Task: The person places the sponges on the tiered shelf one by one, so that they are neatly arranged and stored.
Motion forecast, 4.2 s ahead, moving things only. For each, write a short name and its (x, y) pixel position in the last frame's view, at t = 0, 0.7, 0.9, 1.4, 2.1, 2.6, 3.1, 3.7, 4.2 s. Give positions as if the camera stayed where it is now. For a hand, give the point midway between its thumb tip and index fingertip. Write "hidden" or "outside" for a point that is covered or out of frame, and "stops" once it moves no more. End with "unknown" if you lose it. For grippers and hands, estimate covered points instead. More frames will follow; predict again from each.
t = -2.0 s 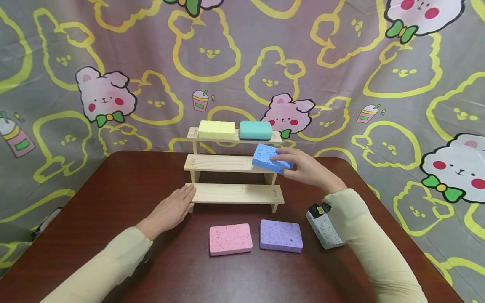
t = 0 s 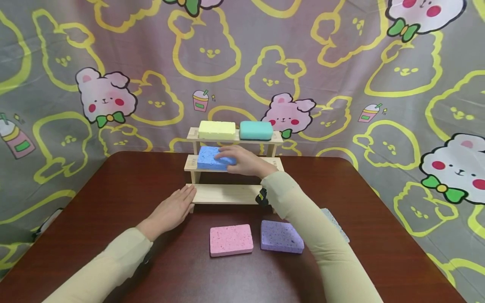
right hand: (221, 163) (217, 163) (217, 163) (216, 162) (221, 161) (235, 161) (252, 165) (278, 180) (295, 190)

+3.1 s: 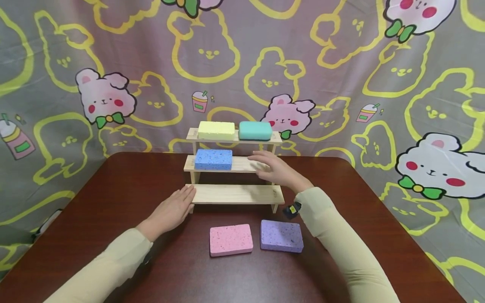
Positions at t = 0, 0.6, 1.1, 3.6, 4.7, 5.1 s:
gray sponge: (329, 228) (329, 228) (329, 228) (321, 213) (316, 196) (310, 184)
right hand: (251, 165) (278, 180) (294, 190) (320, 217) (318, 201) (313, 190)

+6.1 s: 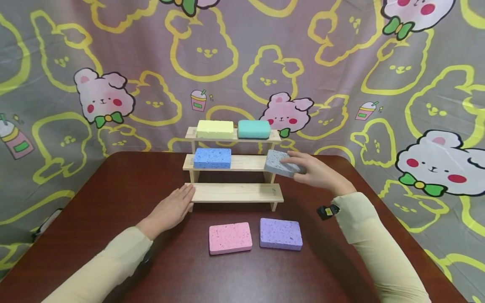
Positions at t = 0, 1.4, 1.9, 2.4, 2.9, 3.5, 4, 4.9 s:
gray sponge: (283, 164) (257, 157) stops
right hand: (288, 168) (260, 162) (256, 163) (256, 163) (256, 162) (264, 163) (275, 173) (275, 208)

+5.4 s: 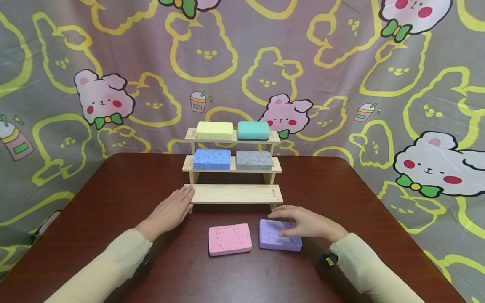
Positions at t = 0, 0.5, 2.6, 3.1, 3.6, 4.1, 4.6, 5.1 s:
purple sponge: (280, 235) (280, 235) (264, 215) (252, 206) (234, 199) (221, 193) (215, 191) (214, 190)
right hand: (274, 227) (275, 239) (265, 222) (253, 216) (235, 209) (222, 202) (215, 199) (214, 196)

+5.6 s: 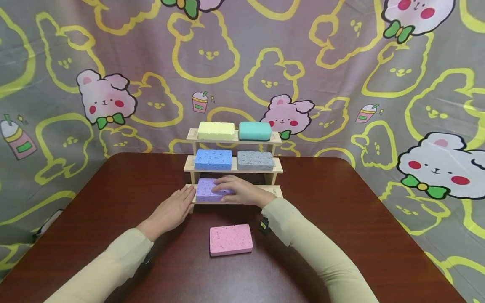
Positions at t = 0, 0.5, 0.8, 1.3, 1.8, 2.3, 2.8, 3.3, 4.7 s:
pink sponge: (231, 240) (231, 240) (231, 240) (231, 240) (231, 240) (231, 240) (231, 240) (231, 240) (247, 210)
right hand: (215, 197) (216, 197) (218, 197) (226, 200) (229, 214) (234, 232) (237, 248) (238, 248) (254, 217)

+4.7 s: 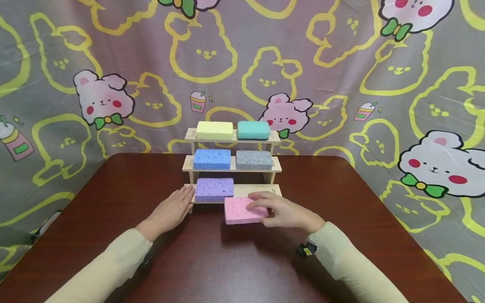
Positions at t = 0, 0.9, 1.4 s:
pink sponge: (246, 210) (256, 189) (256, 190)
right hand: (253, 216) (263, 197) (262, 197)

